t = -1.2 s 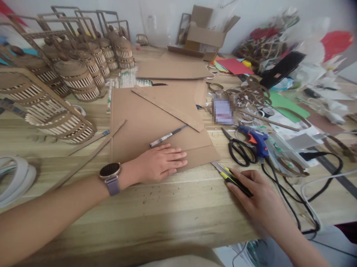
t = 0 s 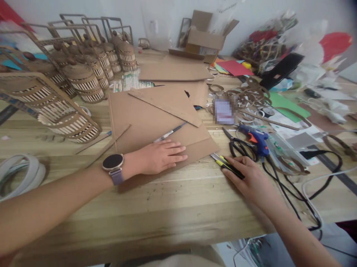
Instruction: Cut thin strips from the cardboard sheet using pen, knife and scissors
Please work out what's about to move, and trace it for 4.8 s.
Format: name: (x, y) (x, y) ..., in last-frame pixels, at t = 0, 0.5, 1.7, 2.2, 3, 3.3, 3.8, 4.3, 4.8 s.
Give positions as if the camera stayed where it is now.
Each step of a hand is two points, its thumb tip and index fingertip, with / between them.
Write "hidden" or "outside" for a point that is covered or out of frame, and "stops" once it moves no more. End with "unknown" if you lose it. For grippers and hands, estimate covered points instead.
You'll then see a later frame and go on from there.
yellow and black utility knife: (226, 165) (226, 166) (217, 177) (210, 177) (193, 181) (190, 185) (170, 200) (193, 197) (205, 191)
left hand: (178, 165)/(187, 159) (176, 163)/(185, 159) (175, 161)/(185, 153) (175, 160)/(184, 152) (176, 160)/(185, 152) (176, 159)/(184, 152) (176, 159)/(184, 152) (175, 169)/(182, 152) (170, 176)/(183, 152)
right hand: (225, 168)/(221, 158) (225, 169)/(221, 161) (214, 177)/(210, 166) (209, 180)/(205, 169) (195, 187)/(191, 175) (191, 189)/(186, 176) (177, 201)/(169, 187) (193, 202)/(187, 186) (204, 197)/(200, 180)

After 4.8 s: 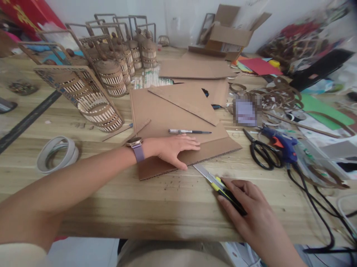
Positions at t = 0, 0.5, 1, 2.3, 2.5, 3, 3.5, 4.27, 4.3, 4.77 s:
yellow and black utility knife: (223, 190) (227, 186) (215, 179) (182, 189) (178, 192) (173, 195) (165, 194) (163, 192) (162, 194) (178, 203)
left hand: (186, 170)/(200, 150) (187, 170)/(201, 150) (190, 169)/(200, 150) (193, 163)/(200, 155) (193, 165)/(203, 157) (193, 165)/(205, 157) (193, 165)/(205, 157) (192, 169)/(205, 157) (192, 170)/(205, 157) (191, 159)/(201, 147)
right hand: (222, 195)/(217, 179) (225, 192)/(221, 176) (215, 183)/(212, 171) (185, 191)/(179, 181) (182, 196)/(177, 183) (176, 198)/(172, 187) (172, 199)/(166, 189) (170, 199)/(162, 189) (170, 200)/(161, 191) (178, 193)/(171, 179)

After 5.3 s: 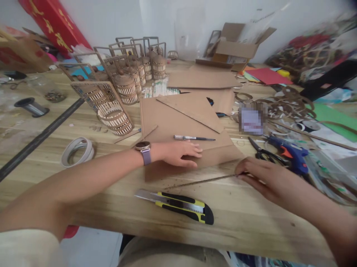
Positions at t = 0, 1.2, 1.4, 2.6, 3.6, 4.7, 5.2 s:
thin cardboard strip with blue print: hidden (184, 114) (181, 117) (168, 113) (172, 117) (167, 109) (177, 121)
left hand: (195, 167)/(202, 158) (193, 147)/(195, 150) (191, 145)/(191, 147) (191, 149)/(183, 147) (192, 150)/(184, 148) (188, 152)/(181, 148) (189, 150)/(184, 146)

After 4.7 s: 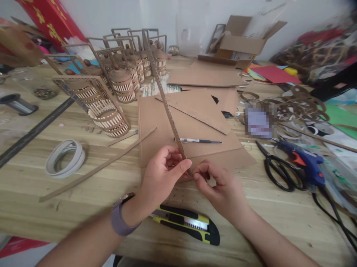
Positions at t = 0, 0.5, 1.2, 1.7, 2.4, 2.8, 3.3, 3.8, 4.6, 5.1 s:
thin cardboard strip with blue print: (167, 110) (179, 123) (173, 113) (174, 110) (185, 124) (202, 128) (206, 133) (202, 134) (190, 123) (200, 134)
left hand: (191, 161)/(182, 154) (192, 159)/(185, 152) (190, 159)/(180, 151) (191, 161)/(184, 152) (190, 169)/(195, 173) (189, 170)/(194, 176) (185, 172)/(189, 177) (188, 171)/(192, 177) (187, 171)/(189, 179) (188, 172)/(191, 176)
right hand: (197, 173)/(196, 181) (197, 172)/(194, 180) (196, 174)/(192, 180) (198, 176)/(195, 181) (201, 170)/(200, 175) (200, 172)/(198, 177) (198, 173)/(197, 179) (199, 172)/(199, 178) (198, 170)/(195, 175) (200, 171)/(199, 176)

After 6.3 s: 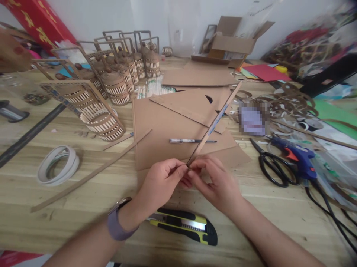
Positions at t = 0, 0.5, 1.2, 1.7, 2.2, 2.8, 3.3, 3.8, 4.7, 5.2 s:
thin cardboard strip with blue print: (212, 128) (198, 134) (193, 136) (199, 131) (190, 140) (192, 142) (192, 142) (193, 144) (192, 146) (194, 147)
left hand: (187, 167)/(190, 177) (183, 169)/(185, 175) (195, 170)/(201, 177) (196, 168)/(198, 175) (195, 172)/(199, 179) (193, 171)/(198, 180) (190, 168)/(194, 175) (195, 173)/(199, 179) (193, 169)/(196, 177) (192, 172)/(197, 181)
right hand: (192, 169)/(192, 173) (194, 167)/(190, 171) (194, 169)/(190, 173) (192, 170)/(190, 171) (200, 166)/(197, 168) (200, 166)/(198, 166) (191, 170)/(190, 168) (203, 166)/(195, 165) (195, 169)/(191, 171) (198, 165)/(195, 166)

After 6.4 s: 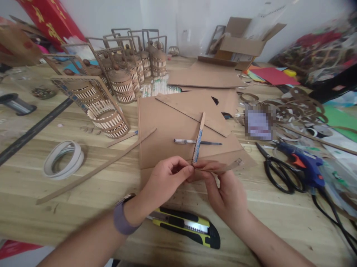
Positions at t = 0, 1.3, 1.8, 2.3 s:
left hand: (196, 167)/(192, 173) (204, 173)/(202, 179) stops
right hand: (205, 169)/(201, 171) (209, 166)/(202, 164) (197, 172)/(195, 171) (203, 170)/(199, 168)

